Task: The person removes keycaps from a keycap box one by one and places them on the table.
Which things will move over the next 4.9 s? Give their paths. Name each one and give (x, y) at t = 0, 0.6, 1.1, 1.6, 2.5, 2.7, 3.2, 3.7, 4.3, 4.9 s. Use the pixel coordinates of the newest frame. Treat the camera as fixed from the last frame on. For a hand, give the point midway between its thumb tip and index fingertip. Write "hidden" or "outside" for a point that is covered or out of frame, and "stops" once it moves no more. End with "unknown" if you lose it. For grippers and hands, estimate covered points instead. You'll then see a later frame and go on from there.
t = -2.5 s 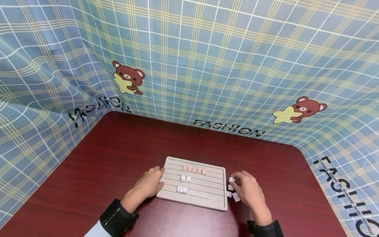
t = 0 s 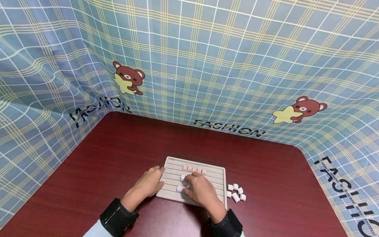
white keycap: (185, 189) (184, 189) (186, 189) (191, 188) (232, 200) (233, 203) (232, 203) hidden hidden (232, 204)
right hand: (185, 188) (184, 192) (185, 191) (191, 190) (231, 203) (232, 205) (232, 206) (230, 201) (200, 190) (189, 180)

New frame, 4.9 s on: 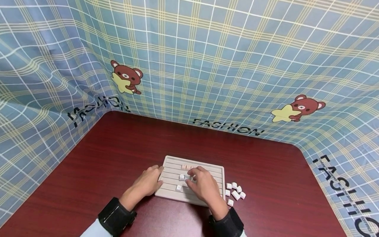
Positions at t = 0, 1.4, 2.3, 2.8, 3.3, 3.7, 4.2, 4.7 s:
white keycap: (187, 178) (187, 178) (187, 178) (180, 183) (180, 183) (180, 182) (182, 181) (200, 182)
right hand: (188, 179) (188, 180) (190, 179) (197, 178) (183, 182) (183, 183) (184, 183) (202, 184)

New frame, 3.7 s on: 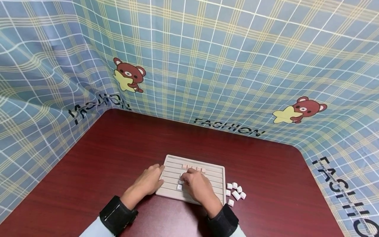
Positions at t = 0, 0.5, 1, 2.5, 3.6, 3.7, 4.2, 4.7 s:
white keycap: (181, 182) (183, 180) (202, 181) (248, 198) hidden hidden (249, 199) (249, 199)
right hand: (184, 183) (185, 182) (203, 184) (252, 202) (236, 195) (229, 193) (192, 189) (177, 187)

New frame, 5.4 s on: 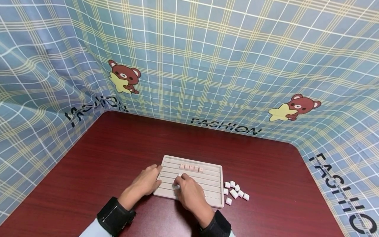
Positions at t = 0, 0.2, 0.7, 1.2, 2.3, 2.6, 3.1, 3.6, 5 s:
white keycap: (176, 187) (176, 187) (175, 187) (176, 187) (191, 182) (212, 177) (238, 178) (243, 186) (244, 189)
right hand: (177, 190) (178, 189) (177, 189) (178, 189) (189, 183) (210, 177) (236, 179) (245, 185) (207, 177)

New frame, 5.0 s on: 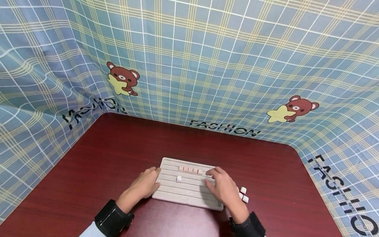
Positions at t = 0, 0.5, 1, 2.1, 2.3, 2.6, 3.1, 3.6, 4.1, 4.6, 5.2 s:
white keycap: (179, 178) (179, 178) (178, 179) (179, 179) (179, 178) (179, 179) (178, 179) (177, 179) (188, 182) (214, 189) (235, 204)
right hand: (206, 179) (180, 179) (174, 180) (178, 181) (178, 181) (178, 181) (178, 181) (178, 181) (186, 183) (211, 191) (233, 206)

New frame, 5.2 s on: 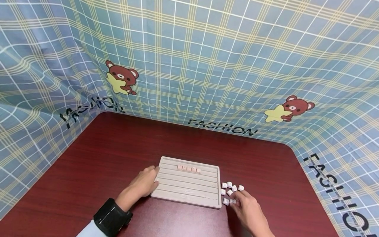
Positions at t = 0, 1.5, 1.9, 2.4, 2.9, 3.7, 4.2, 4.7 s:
right hand: (231, 204) (233, 209) (222, 193) (206, 178) (196, 169) (199, 172) stops

